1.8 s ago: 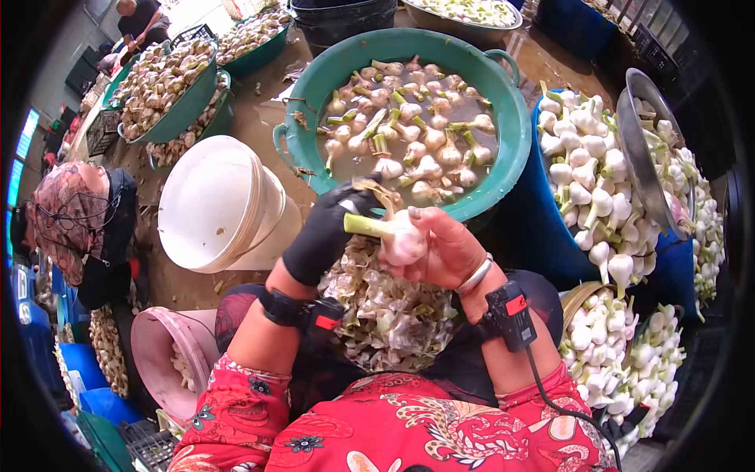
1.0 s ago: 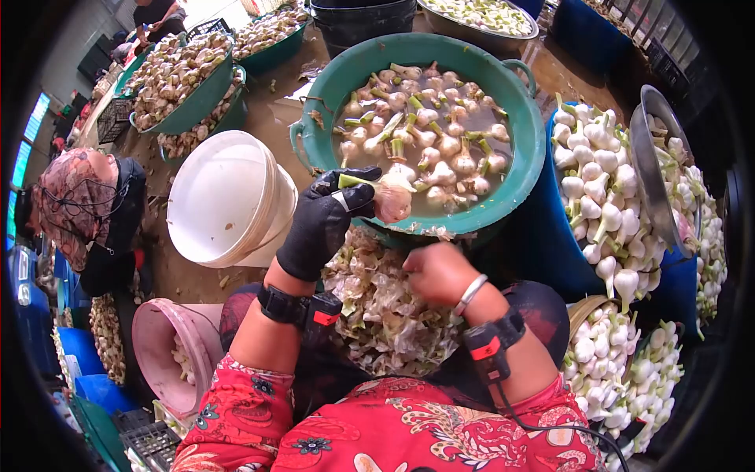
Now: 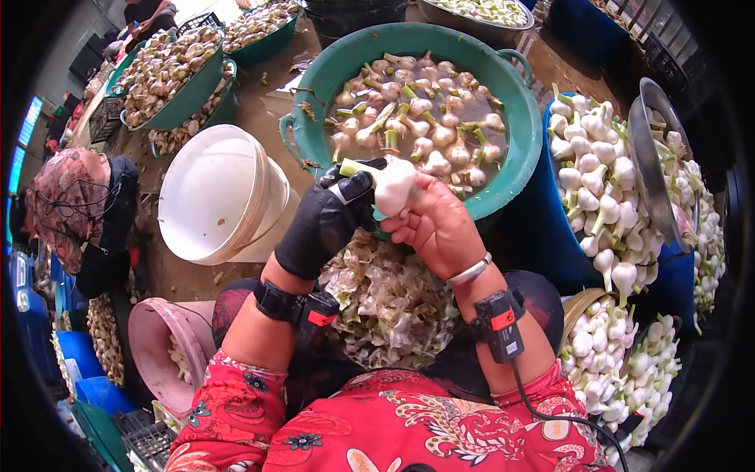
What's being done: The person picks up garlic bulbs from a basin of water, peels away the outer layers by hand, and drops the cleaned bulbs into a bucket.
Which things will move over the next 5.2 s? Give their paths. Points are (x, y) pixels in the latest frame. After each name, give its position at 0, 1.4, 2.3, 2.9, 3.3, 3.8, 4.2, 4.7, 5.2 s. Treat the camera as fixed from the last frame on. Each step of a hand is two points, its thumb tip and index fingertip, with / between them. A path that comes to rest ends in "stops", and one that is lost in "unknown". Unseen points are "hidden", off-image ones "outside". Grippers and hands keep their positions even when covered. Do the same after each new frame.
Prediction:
garlic bulb with green stem: hidden hidden (448, 188) (399, 194) (407, 222) (404, 230) (378, 232) (373, 191) (389, 186)
left hand: (366, 179)/(381, 168) (242, 160)/(252, 135) (407, 159)/(427, 165) (373, 184)/(380, 179) (380, 210)/(386, 199) (386, 212)/(394, 195) (362, 197)/(375, 192) (340, 173)/(358, 163) (354, 170)/(375, 185)
right hand: (418, 188)/(400, 182) (400, 251)/(404, 256) (435, 206)/(434, 162) (414, 182)/(393, 180) (414, 195)/(391, 211) (409, 198)/(399, 199) (406, 241)/(407, 225) (396, 240)/(404, 226) (426, 197)/(431, 195)

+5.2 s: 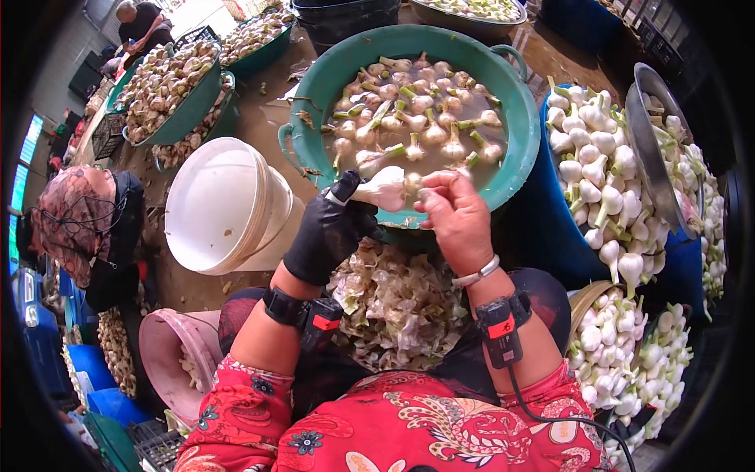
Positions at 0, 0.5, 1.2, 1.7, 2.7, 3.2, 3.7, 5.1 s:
small garlic bulb: (413, 183) (413, 183) (430, 178) (403, 196) (400, 205) (389, 220) (400, 221) (266, 159)
left hand: (350, 176)/(372, 189) (259, 162)/(258, 148) (402, 190)/(406, 175) (371, 192)/(382, 183) (372, 205)/(379, 197) (367, 202)/(375, 185) (369, 202)/(383, 200) (250, 163)/(255, 150)
right hand: (423, 198)/(428, 196) (505, 159)/(496, 161) (432, 204)/(437, 157) (387, 218)/(401, 175) (403, 198)/(388, 195) (407, 207)/(390, 219) (397, 213)/(398, 205) (420, 197)/(416, 203)

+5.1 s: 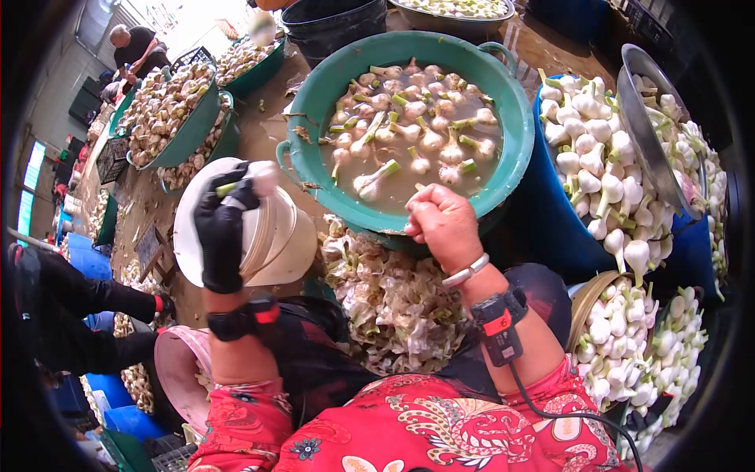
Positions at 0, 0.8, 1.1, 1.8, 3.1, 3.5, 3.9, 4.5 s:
large garlic bulb with thick stem: (367, 186) (382, 185) (393, 203) (388, 217) (383, 255) (384, 206) (348, 190) (379, 195)
left hand: (247, 184)/(251, 170) (385, 173)/(383, 169) (357, 193)/(366, 193) (364, 204)/(373, 199) (368, 219)/(375, 205) (371, 237)/(368, 198) (307, 185)/(322, 173) (370, 223)/(363, 195)
right hand: (413, 204)/(410, 209) (419, 201)/(422, 180) (377, 234)/(390, 175) (408, 197)/(389, 192) (384, 270)/(378, 257) (381, 217)/(379, 200) (378, 264)/(368, 258) (397, 205)/(402, 201)

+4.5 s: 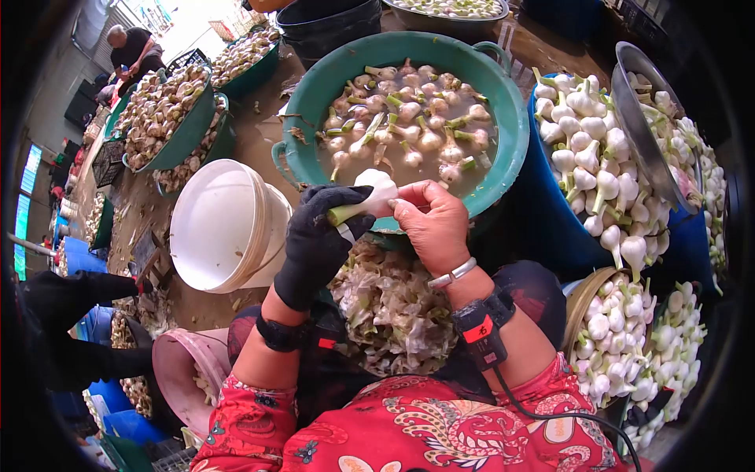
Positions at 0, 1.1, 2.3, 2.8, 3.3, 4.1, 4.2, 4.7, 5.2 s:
garlic bulb with long stem: (359, 149) (359, 149) (384, 212) (389, 211) (397, 216) (410, 209) (401, 208) (410, 201) (386, 222)
left hand: (366, 221)/(359, 194) (339, 175)/(342, 159) (355, 196)/(364, 206) (362, 208)/(371, 221) (372, 227)/(381, 226) (366, 217)/(367, 182) (374, 219)/(378, 189) (371, 251)/(375, 226) (335, 207)/(347, 211)
right hand: (393, 203)/(398, 199) (397, 237)/(391, 234) (383, 207)/(377, 197) (387, 200)/(384, 190) (388, 203)/(398, 208) (403, 201)/(400, 196) (397, 205)/(400, 194) (426, 188)/(413, 183) (392, 219)/(383, 198)

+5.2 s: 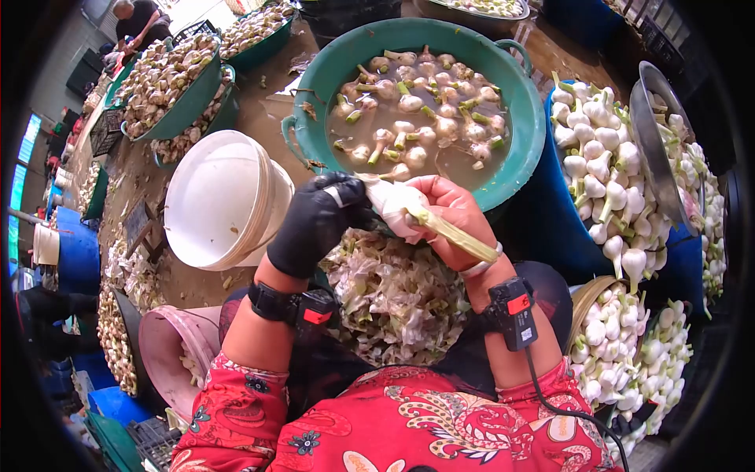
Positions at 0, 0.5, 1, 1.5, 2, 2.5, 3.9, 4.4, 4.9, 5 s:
garlic bulb with long stem: (400, 208) (394, 204) (392, 212) (335, 205) (327, 206) (355, 228) hidden hidden hidden hidden
garlic bulb with short stem: hidden hidden hidden hidden hidden hidden (372, 170) (432, 200) (419, 195) (414, 198)
left hand: (353, 187)/(366, 192) (387, 212)/(401, 182) (387, 231)/(396, 193) (302, 211)/(336, 158) (315, 216)/(342, 208) (364, 243)/(365, 184) (356, 171)/(351, 169) (397, 185)/(414, 177) (397, 204)/(401, 180) (385, 189)/(400, 178)
right hand: (415, 205)/(405, 183) (401, 213)/(399, 185) (419, 214)/(416, 210) (402, 282)/(418, 278) (362, 288)/(358, 286) (409, 196)/(391, 186) (455, 175)/(445, 172) (425, 216)/(422, 174) (421, 194)/(412, 171) (417, 193)/(408, 172)

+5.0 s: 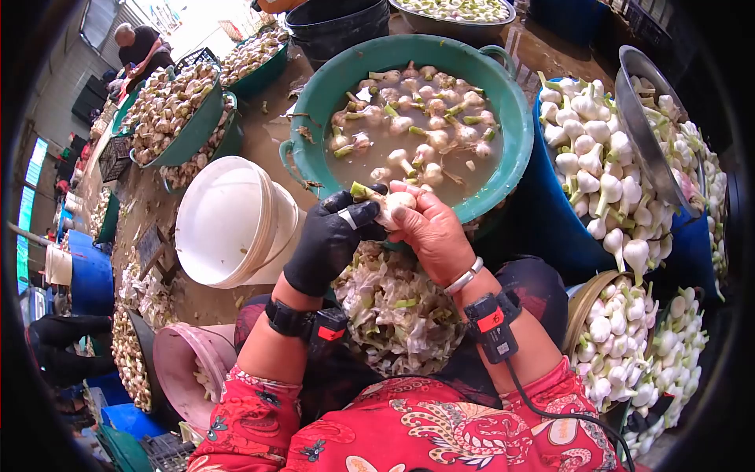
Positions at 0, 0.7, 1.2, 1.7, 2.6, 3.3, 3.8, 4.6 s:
garlic bulb with short stem: (396, 209) (395, 220) (405, 218) (381, 218) (388, 229) (392, 219) (405, 205) (385, 210)
left hand: (367, 202)/(382, 191) (369, 225)/(375, 213) (352, 210)/(360, 195) (361, 214)/(370, 198) (374, 229)/(378, 201) (361, 217)/(367, 189) (369, 229)/(367, 201) (371, 215)/(369, 197)
right hand: (398, 204)/(392, 185) (403, 203)/(386, 200) (410, 213)/(388, 217) (401, 198)/(401, 203) (393, 218)/(396, 211) (384, 239)/(382, 195) (398, 218)/(409, 189) (395, 218)/(399, 214)

